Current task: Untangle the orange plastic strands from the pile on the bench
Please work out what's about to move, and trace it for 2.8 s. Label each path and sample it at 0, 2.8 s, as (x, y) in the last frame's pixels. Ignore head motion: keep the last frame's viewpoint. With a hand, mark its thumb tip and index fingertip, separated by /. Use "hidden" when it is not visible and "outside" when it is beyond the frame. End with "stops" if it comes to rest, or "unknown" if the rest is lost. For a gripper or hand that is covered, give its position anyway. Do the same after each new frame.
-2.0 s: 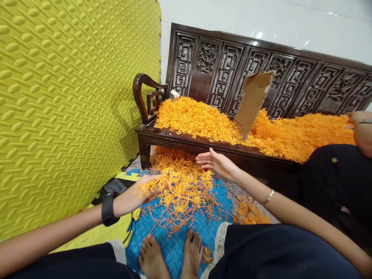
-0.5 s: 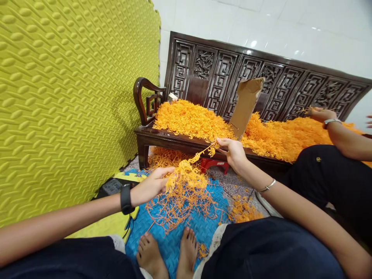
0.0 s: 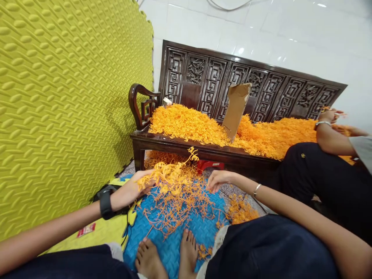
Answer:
tangled bunch of orange plastic strands: (171, 175) (160, 179)
left hand: (160, 181)/(159, 187) (152, 184)/(161, 178)
right hand: (207, 170)/(208, 167) (204, 114)/(202, 113)

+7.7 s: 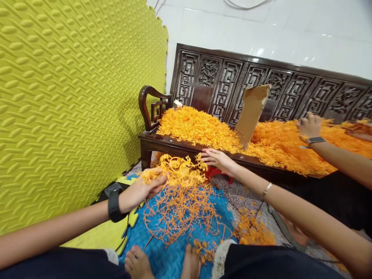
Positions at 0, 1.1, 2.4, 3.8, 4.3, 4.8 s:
tangled bunch of orange plastic strands: (177, 172) (175, 201) (175, 205) (170, 210) (167, 212) (166, 196)
right hand: (206, 151)/(201, 149) (218, 160)/(218, 160) (224, 141)/(230, 132) (207, 185)/(210, 188) (216, 154)/(213, 158) (208, 170)/(203, 172)

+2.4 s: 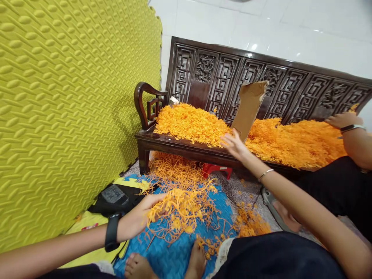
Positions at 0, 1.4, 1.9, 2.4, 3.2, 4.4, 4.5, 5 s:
tangled bunch of orange plastic strands: (180, 208) (173, 211) (170, 214) (170, 199) (176, 206) (173, 204) (172, 203) (178, 211)
left hand: (174, 209)/(180, 210) (167, 208)/(167, 217) (166, 210)/(174, 211) (168, 200)/(173, 200) (170, 207)/(178, 204) (168, 203)/(176, 200) (170, 203)/(178, 199) (174, 207)/(178, 212)
right hand: (224, 140)/(229, 131) (208, 184)/(211, 187) (217, 153)/(213, 156) (209, 169)/(204, 171) (204, 174)/(208, 179) (226, 138)/(223, 140) (218, 156)/(216, 159) (189, 190)/(179, 191)

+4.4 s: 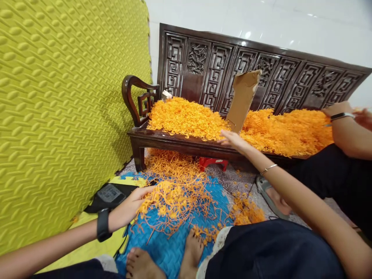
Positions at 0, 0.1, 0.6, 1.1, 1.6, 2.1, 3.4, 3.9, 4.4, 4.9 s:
tangled bunch of orange plastic strands: (167, 199) (166, 198) (173, 206) (174, 210) (172, 212) (177, 228) (181, 216) (180, 210) (190, 220) (164, 222)
left hand: (162, 199)/(171, 196) (163, 199)/(172, 194) (168, 203)/(173, 207) (169, 204)/(168, 209) (168, 204)/(159, 211) (169, 213)/(159, 221) (173, 206)/(167, 215) (172, 207)/(165, 215) (174, 218)/(160, 226) (159, 210)/(153, 219)
right hand: (220, 130)/(217, 133) (212, 149)/(211, 152) (182, 185)/(173, 187) (177, 196)/(168, 192) (180, 196)/(183, 194) (190, 196)/(199, 197) (199, 170)/(191, 170) (184, 201)/(181, 195) (198, 206)/(207, 210) (212, 182)/(214, 185)

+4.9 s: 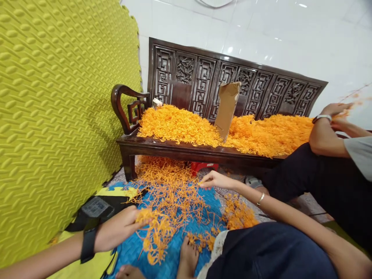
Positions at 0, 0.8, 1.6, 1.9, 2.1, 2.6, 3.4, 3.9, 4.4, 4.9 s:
tangled bunch of orange plastic strands: (156, 231) (169, 217) (169, 207) (169, 204) (170, 196) (168, 195) (160, 214) (169, 225) (174, 235) (174, 193)
left hand: (150, 219)/(144, 230) (154, 212)/(156, 217) (162, 200)/(152, 213) (160, 195)/(150, 210) (154, 190)/(150, 205) (153, 188)/(151, 201) (153, 204)/(144, 216) (162, 218)/(154, 224) (168, 233)/(159, 236) (162, 189)/(154, 203)
right hand: (202, 186)/(204, 188) (182, 174)/(177, 176) (181, 172)/(182, 177) (183, 164)/(183, 170) (189, 158)/(187, 163) (192, 154)/(189, 158) (201, 150)/(199, 145) (174, 176)/(166, 174) (176, 208)/(177, 201) (186, 164)/(191, 164)

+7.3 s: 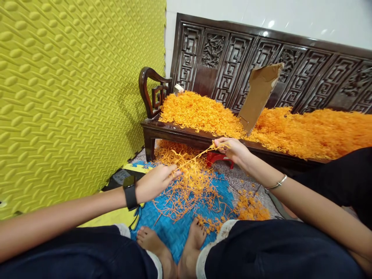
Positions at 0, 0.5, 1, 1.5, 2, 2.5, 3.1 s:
tangled bunch of orange plastic strands: (194, 174) (183, 188) (176, 213) (189, 207) (188, 195) (188, 181) (181, 162)
left hand: (180, 172)/(174, 181) (175, 176)/(164, 186) (175, 199)/(165, 202) (182, 196)/(171, 200) (182, 189)/(173, 194) (181, 176)/(172, 186) (176, 163)/(171, 173)
right hand: (214, 142)/(216, 142) (264, 116)/(257, 119) (224, 130)/(223, 130) (213, 154)/(210, 153) (195, 179)/(186, 177) (198, 176)/(198, 177) (191, 178)/(193, 169)

